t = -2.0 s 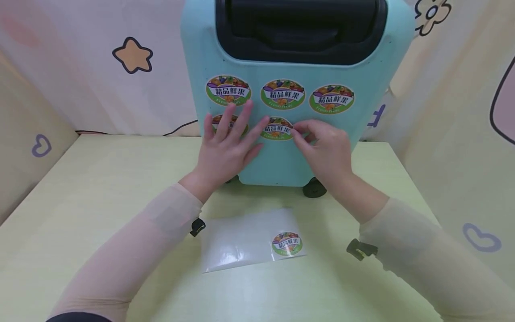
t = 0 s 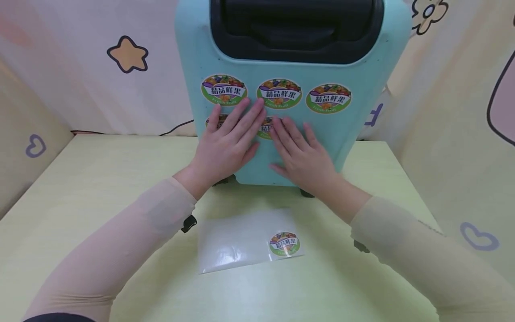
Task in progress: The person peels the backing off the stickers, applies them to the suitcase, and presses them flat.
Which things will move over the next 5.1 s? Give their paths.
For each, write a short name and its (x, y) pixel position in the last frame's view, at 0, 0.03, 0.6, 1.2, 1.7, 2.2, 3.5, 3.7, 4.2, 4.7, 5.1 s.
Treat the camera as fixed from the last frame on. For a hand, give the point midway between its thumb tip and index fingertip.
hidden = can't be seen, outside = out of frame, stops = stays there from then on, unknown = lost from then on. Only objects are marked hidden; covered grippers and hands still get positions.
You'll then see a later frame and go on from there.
oval fruit sticker: (284, 243) (284, 243) (284, 243) (284, 243) (284, 243) (284, 243) (281, 230) (279, 224) (277, 224) (282, 209) (293, 199)
white glossy sticker backing sheet: (249, 241) (249, 241) (249, 241) (249, 241) (249, 241) (249, 241) (247, 227) (248, 215) (252, 217) (257, 211) (256, 215)
left hand: (265, 130) (265, 130) (262, 132) (259, 134) (253, 140) (252, 143) (279, 241) (273, 228) (273, 225) (271, 228) (273, 233)
right hand: (271, 149) (271, 150) (282, 147) (279, 151) (277, 144) (284, 149) (281, 229) (276, 222) (276, 227) (291, 204) (302, 193)

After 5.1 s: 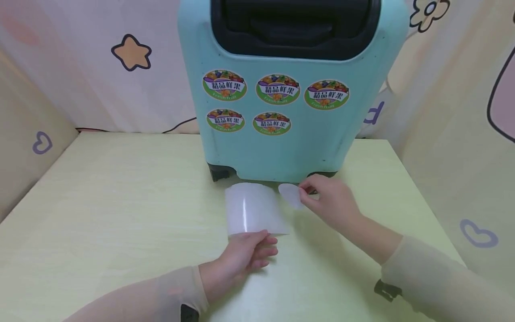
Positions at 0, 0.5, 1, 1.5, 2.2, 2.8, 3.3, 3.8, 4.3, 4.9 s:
oval fruit sticker: (291, 195) (282, 196) (281, 185) (293, 172) (317, 132) (317, 129) stops
left hand: (272, 229) (274, 200) (275, 188) (280, 174) (292, 86) (305, 98) (306, 98) (306, 97) (300, 85) (301, 82)
right hand: (301, 190) (291, 195) (288, 184) (307, 169) (331, 136) (329, 133) (329, 131) (316, 140) (299, 151) (297, 151)

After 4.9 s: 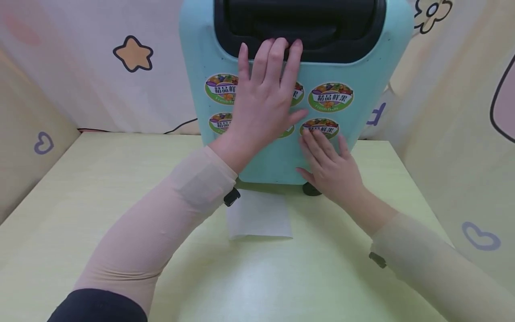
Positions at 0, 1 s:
right hand: (300, 153) (317, 143)

